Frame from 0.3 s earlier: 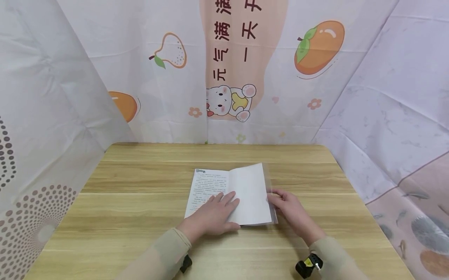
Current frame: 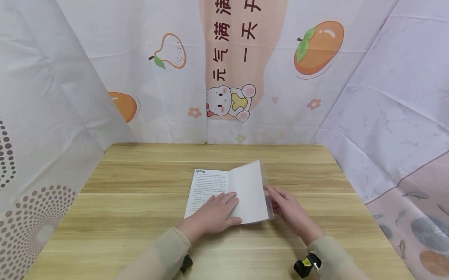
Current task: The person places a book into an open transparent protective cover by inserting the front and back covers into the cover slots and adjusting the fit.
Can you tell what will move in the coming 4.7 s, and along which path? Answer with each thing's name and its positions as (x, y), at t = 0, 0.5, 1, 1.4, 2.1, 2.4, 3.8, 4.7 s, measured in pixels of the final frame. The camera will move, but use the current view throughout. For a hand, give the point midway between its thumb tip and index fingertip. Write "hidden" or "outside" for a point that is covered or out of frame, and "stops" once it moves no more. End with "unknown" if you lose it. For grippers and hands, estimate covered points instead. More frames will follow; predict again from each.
red book in transparent protective cover: (230, 195) (227, 194) (226, 194) (222, 194) stops
left hand: (244, 211) (244, 209) (248, 199) (244, 190) (242, 189) (240, 189) (222, 195) (216, 202)
right hand: (270, 189) (264, 189) (255, 194) (247, 196) (240, 205) (239, 211) (234, 221) (239, 219)

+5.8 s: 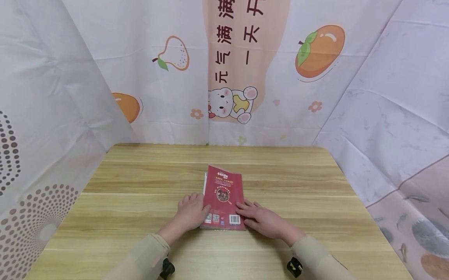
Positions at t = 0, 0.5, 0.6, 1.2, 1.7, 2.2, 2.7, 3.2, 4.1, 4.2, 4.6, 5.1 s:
left hand: (211, 205) (211, 202) (210, 200) (215, 202) (216, 205) (217, 205) (218, 206) (220, 208) (222, 208) (222, 208) (223, 209) (227, 206)
right hand: (243, 217) (244, 216) (244, 216) (244, 217) (244, 216) (248, 208) (248, 209) (248, 208) (249, 202) (249, 202) (248, 200) (243, 197)

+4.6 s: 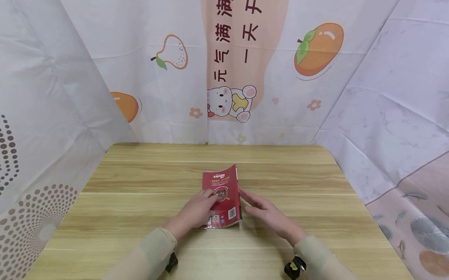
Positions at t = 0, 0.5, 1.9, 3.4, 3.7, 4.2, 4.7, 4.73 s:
red book in transparent protective cover: (222, 198) (221, 197) (216, 195) (216, 195) (215, 195) (214, 194) (220, 192) (220, 192)
right hand: (247, 199) (243, 195) (232, 196) (234, 196) (231, 197) (228, 199) (229, 195) (229, 195)

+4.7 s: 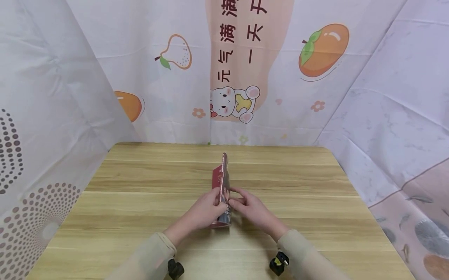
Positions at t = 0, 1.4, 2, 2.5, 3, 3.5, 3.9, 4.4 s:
red book in transparent protective cover: (222, 193) (233, 188) (234, 189) (235, 193) (231, 197) (229, 199) stops
left hand: (230, 201) (229, 194) (223, 196) (222, 199) (218, 205) stops
right hand: (232, 195) (249, 189) (253, 188) (250, 190) (246, 193) (245, 198) (245, 200) (245, 201)

